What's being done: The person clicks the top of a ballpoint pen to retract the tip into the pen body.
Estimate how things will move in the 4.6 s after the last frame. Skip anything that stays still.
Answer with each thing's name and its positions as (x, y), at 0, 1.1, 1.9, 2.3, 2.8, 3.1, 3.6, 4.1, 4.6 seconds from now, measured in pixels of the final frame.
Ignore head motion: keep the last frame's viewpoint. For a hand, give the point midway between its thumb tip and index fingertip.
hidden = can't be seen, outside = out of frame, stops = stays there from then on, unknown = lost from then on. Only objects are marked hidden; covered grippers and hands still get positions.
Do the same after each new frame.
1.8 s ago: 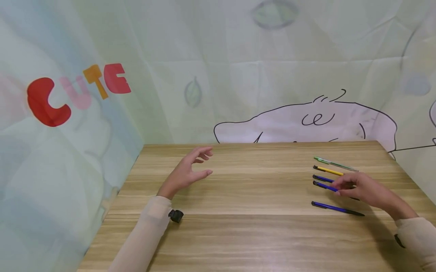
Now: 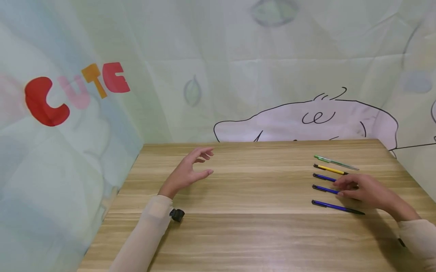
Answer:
blue ballpoint pen with black grip: (338, 208) (337, 207) (337, 207) (334, 202) (328, 194) (323, 189) (315, 178) (308, 171) (301, 164)
left hand: (206, 159) (208, 160) (211, 159) (211, 158) (213, 157) (216, 156) (224, 153) (234, 152) (242, 149)
right hand: (325, 190) (321, 205) (322, 206) (321, 202) (315, 192) (310, 187) (304, 178) (297, 170) (290, 164)

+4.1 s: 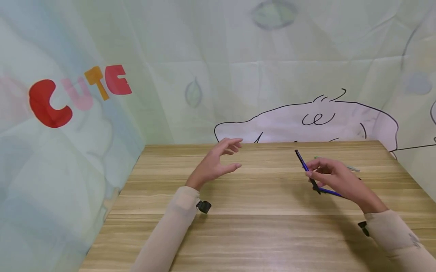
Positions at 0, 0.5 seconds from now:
blue ballpoint pen with black grip: (308, 172) (301, 165)
right hand: (297, 171) (290, 165)

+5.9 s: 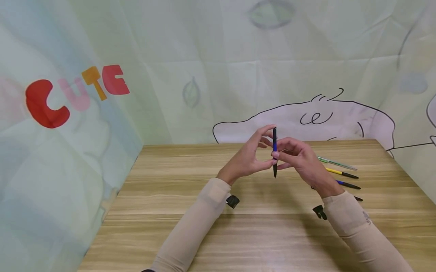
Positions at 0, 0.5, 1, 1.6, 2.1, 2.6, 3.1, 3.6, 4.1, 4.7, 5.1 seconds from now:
blue ballpoint pen with black grip: (275, 152) (275, 153) (275, 153) (278, 154) (284, 159) (291, 166) (300, 174) (312, 184) (324, 195) (333, 203) (335, 207)
left hand: (267, 144) (267, 144) (266, 145) (258, 148) (249, 153) (238, 154) (229, 155) (222, 158) (215, 159) (213, 159) (211, 159)
right hand: (265, 151) (264, 152) (264, 154) (268, 156) (274, 161) (282, 168) (291, 175) (301, 185) (313, 194) (321, 202) (324, 206)

